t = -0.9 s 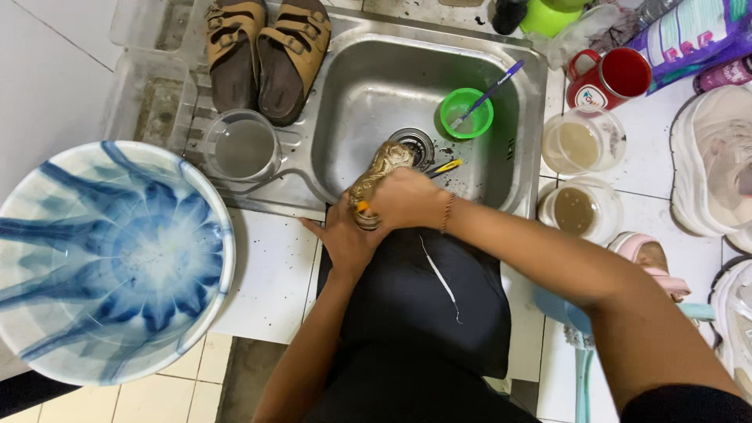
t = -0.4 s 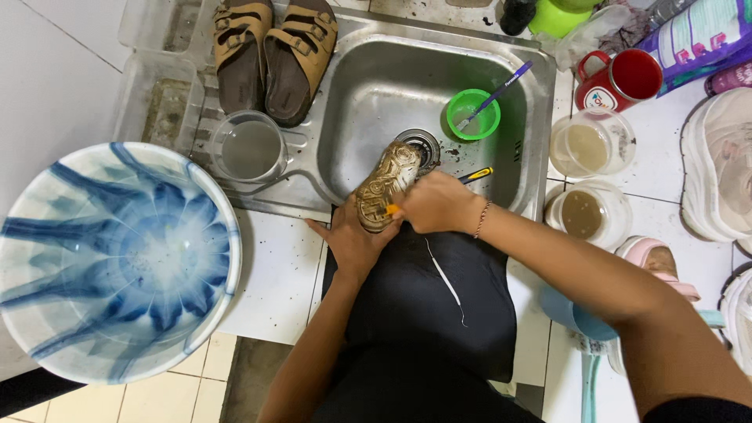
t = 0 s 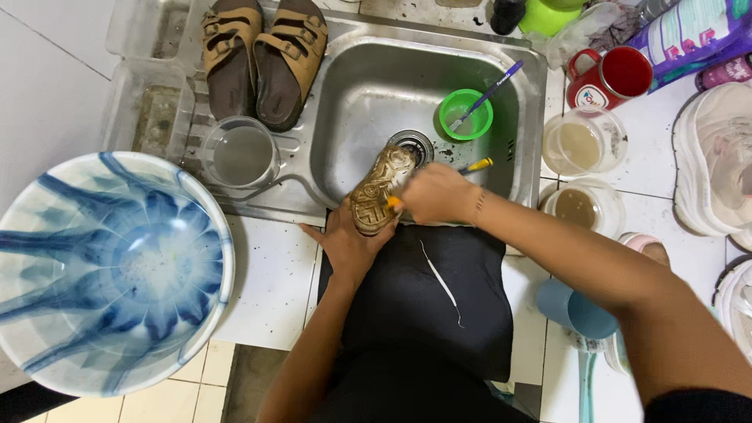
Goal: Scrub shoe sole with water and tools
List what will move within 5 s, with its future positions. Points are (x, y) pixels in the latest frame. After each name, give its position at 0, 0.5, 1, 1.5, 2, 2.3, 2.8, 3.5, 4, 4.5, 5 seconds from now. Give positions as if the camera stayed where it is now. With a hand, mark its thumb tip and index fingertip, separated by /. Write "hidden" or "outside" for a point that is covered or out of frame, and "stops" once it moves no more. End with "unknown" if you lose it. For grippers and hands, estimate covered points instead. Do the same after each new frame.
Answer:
yellow and black scrubbing tool: (439, 182) (419, 167) (412, 172) (416, 161) (423, 174) (412, 175) (440, 167) (408, 183) (419, 192) (433, 162) (429, 165)
right hand: (407, 207)/(423, 211) (390, 193)/(405, 194) (383, 195)/(399, 198) (388, 187)/(402, 185) (383, 195)/(409, 199) (377, 203)/(394, 200) (406, 188)/(424, 192) (375, 189)/(390, 201) (388, 206)/(404, 211) (396, 183)/(419, 184) (389, 176)/(414, 184)

